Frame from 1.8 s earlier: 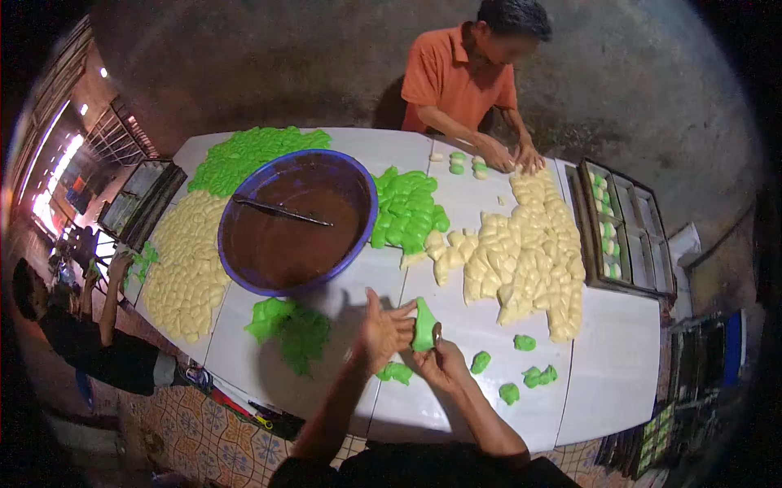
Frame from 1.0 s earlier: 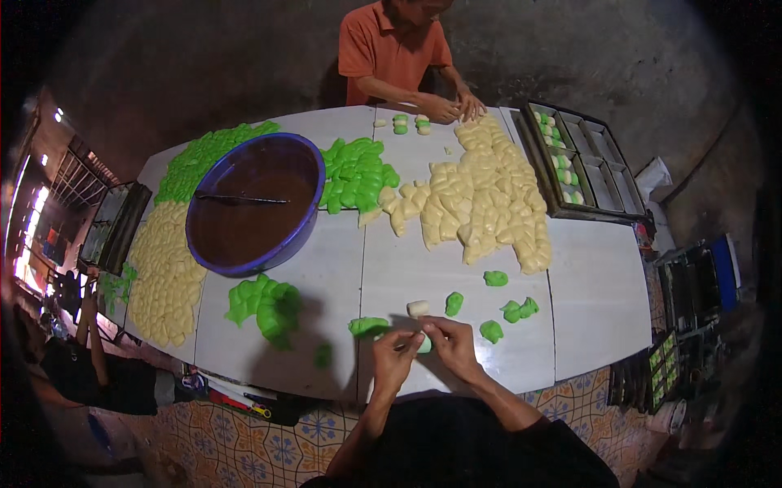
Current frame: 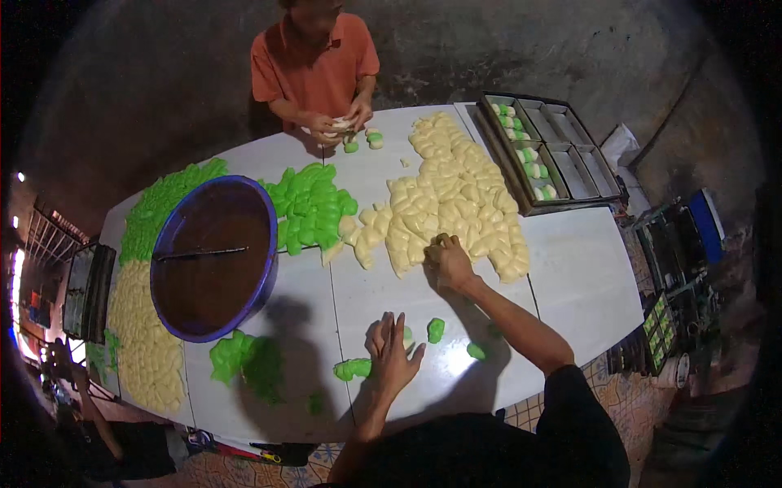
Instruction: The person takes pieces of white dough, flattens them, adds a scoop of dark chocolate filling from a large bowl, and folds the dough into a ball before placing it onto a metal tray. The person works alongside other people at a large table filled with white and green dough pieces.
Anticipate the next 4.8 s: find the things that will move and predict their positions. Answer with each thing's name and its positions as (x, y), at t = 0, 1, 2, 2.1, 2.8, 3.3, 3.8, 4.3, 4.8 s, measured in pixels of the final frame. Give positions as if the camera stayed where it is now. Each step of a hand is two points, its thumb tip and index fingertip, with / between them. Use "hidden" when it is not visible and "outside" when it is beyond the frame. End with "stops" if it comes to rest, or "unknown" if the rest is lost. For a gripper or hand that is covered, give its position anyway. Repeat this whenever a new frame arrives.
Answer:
green dough piece: (407, 334) (407, 334) (407, 334) (407, 334) (407, 334) (407, 334) (500, 258) (563, 195) (572, 193)
white dough ball: (398, 347) (398, 347) (398, 347) (398, 347) (398, 347) (398, 347) (504, 266) (571, 201) (579, 195)
white dough piece: (440, 243) (390, 339) (372, 333) (380, 345) (405, 374) (400, 315) (389, 328) (554, 190) (566, 194)
left hand: (418, 345)/(400, 316) (312, 370)/(367, 319) (357, 340)/(360, 322) (380, 351)/(373, 331) (400, 365)/(394, 357) (380, 351)/(382, 345) (369, 346)/(376, 333) (500, 340)/(488, 320) (479, 354)/(472, 335)
right hand: (431, 258)/(430, 249) (403, 371)/(369, 322) (389, 348)/(381, 336) (396, 357)/(388, 343) (405, 358)/(402, 341) (403, 313)/(395, 302) (389, 340)/(388, 329) (565, 185)/(560, 190) (575, 187)/(574, 179)

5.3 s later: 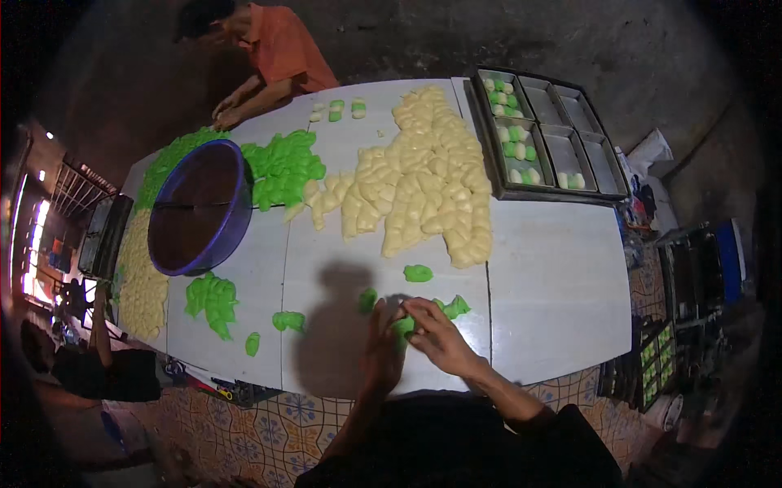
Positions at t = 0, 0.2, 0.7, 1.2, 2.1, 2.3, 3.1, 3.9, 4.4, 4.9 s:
green dough piece: (403, 327) (379, 332) (304, 294) (230, 233) (335, 331) (337, 347) (346, 324) stops
white dough piece: hidden hidden hidden hidden hidden hidden (403, 234) (299, 327) (311, 329) (253, 217)
left hand: (388, 327)/(381, 299) (371, 330)/(365, 316) (232, 296)/(274, 282) (216, 196)/(233, 220) (326, 333)/(330, 327) (331, 337)/(330, 330) (308, 326)/(309, 323) (290, 320)/(298, 303) (310, 326)/(310, 322) (241, 223)/(246, 214)
right hand: (414, 333)/(406, 305) (375, 328)/(368, 317) (300, 317)/(306, 275) (295, 294)/(309, 264) (330, 329)/(329, 322) (333, 333)/(335, 311) (385, 254)/(391, 242) (307, 349)/(300, 334) (297, 311)/(294, 302) (315, 285)/(322, 247)

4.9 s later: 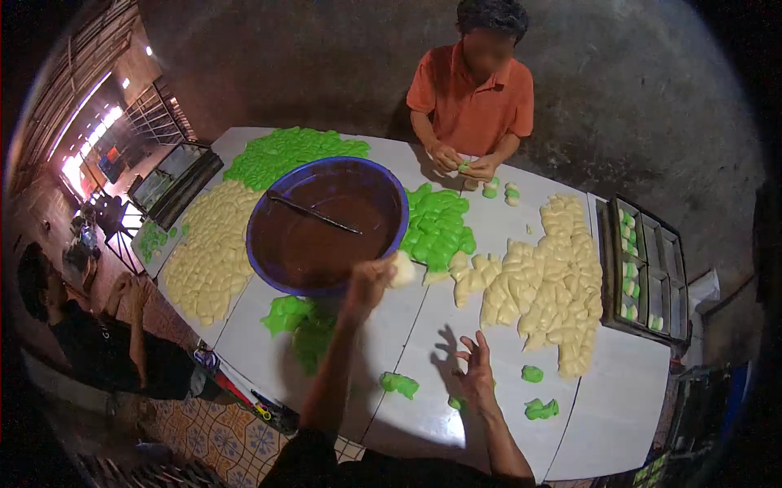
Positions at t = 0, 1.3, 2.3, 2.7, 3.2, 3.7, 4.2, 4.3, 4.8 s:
white dough piece: (401, 268) (456, 412) (462, 389) stops
green dough piece: (487, 386) (487, 386) (484, 393) (469, 402) (466, 366) (375, 253) (437, 357) (438, 366) (449, 412)
left hand: (390, 270)/(394, 262) (448, 414)/(457, 406) (433, 401)/(435, 394) (460, 405)/(463, 389) (395, 347)/(450, 347) (375, 212)/(379, 237) (425, 356)/(430, 342) (436, 377)/(438, 355) (453, 401)/(452, 401)
right hand: (478, 372)/(475, 331) (460, 409)/(459, 396) (483, 389)/(481, 377) (467, 402)/(469, 387) (461, 388)/(455, 346) (440, 367)/(453, 331) (446, 372)/(446, 360) (443, 387)/(446, 370) (461, 404)/(460, 394)

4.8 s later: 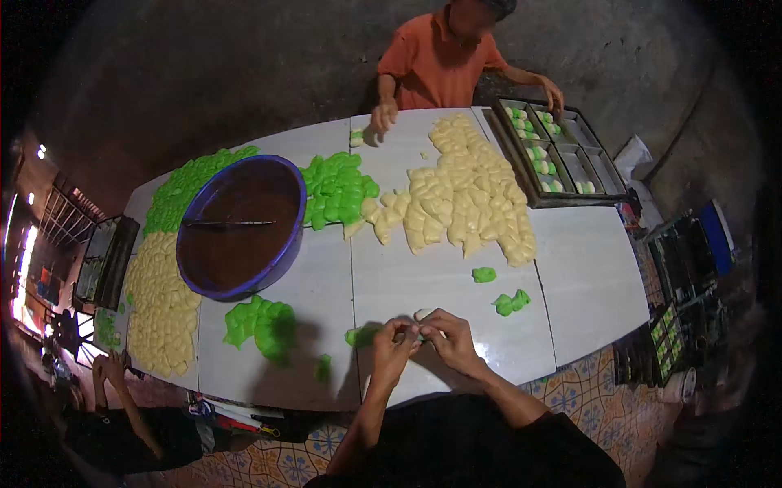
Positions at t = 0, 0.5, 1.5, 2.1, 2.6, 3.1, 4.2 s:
green dough piece: (427, 329) (427, 329) (555, 230) (588, 170) stops
white dough piece: (422, 315) hidden hidden (583, 168) stops
green dough piece: (415, 334) (425, 298) hidden (578, 168) stops
green dough piece: (360, 335) (376, 335) (444, 316) (482, 309) (478, 333) (407, 349) (380, 344)
green dough piece: hidden hidden hidden hidden hidden (474, 341) (447, 318)
left hand: (416, 325)/(417, 327) (399, 335)/(379, 315) (455, 323)/(454, 296) (502, 301)/(503, 277) (488, 315)/(477, 294) (389, 336)/(398, 341) (399, 351)/(395, 341)
right hand: (425, 324)/(418, 315) (425, 312)/(416, 296) (545, 225)/(543, 224) (582, 174)/(588, 165) (505, 284)/(498, 278) (466, 346)/(461, 337) (455, 316)/(450, 306)

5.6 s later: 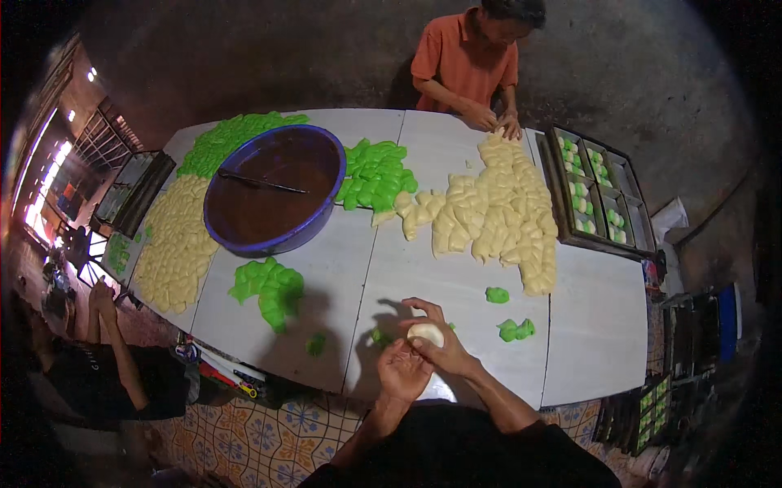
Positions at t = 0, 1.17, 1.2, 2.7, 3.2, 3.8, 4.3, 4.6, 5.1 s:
white dough piece: (425, 335) (402, 311) (403, 314) (433, 361) stops
green dough piece: (450, 327) hidden hidden (414, 337) (416, 298) (325, 197) (409, 310) (430, 339) (432, 374)
left hand: (391, 336)/(416, 320) (399, 316)/(399, 301) (403, 322)/(401, 305) (411, 339)/(409, 327) (336, 292)/(397, 282) (316, 165)/(326, 188) (405, 310)/(406, 294) (426, 342)/(429, 339) (422, 379)/(406, 351)
right hand: (416, 338)/(406, 311) (417, 322)/(413, 307) (420, 326)/(415, 312) (420, 336)/(412, 325) (412, 323)/(410, 272) (402, 296)/(411, 262) (418, 328)/(416, 310) (434, 343)/(430, 331) (430, 369)/(420, 355)

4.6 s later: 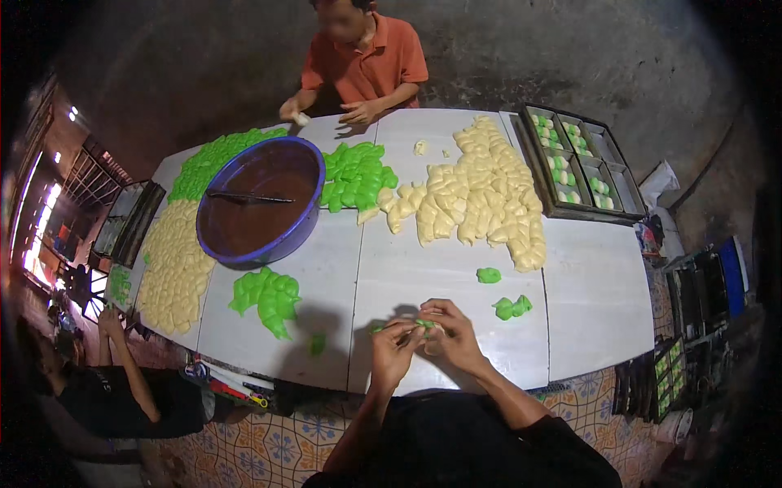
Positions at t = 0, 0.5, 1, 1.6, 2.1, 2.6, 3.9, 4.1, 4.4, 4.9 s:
green dough piece: (378, 329) (378, 329) (382, 330) (417, 328) (334, 229) (300, 215) (434, 384) (433, 361) (426, 358) (562, 270)
white dough piece: (432, 348) (432, 348) (432, 348) (432, 348) (432, 348) (432, 348) (432, 348) (433, 346) (485, 316) (554, 267)
green dough piece: (424, 325) (432, 360) (428, 334) hidden hidden hidden (432, 332) (432, 332) (427, 335) (568, 265)
left hand: (419, 327)/(423, 324) (422, 366)/(403, 340) (380, 330)/(374, 315) (412, 328)/(407, 321) (282, 222)/(324, 215) (286, 189)/(308, 215) (421, 372)/(403, 350) (402, 368)/(405, 364) (396, 361)/(406, 360) (489, 320)/(483, 308)
right hand: (428, 328)/(423, 316) (429, 355)/(418, 343) (433, 343)/(425, 323) (420, 312)/(411, 303) (431, 303)/(427, 261) (405, 291)/(415, 259) (432, 376)/(426, 347) (434, 372)/(439, 335) (419, 358)/(417, 334) (576, 247)/(560, 253)

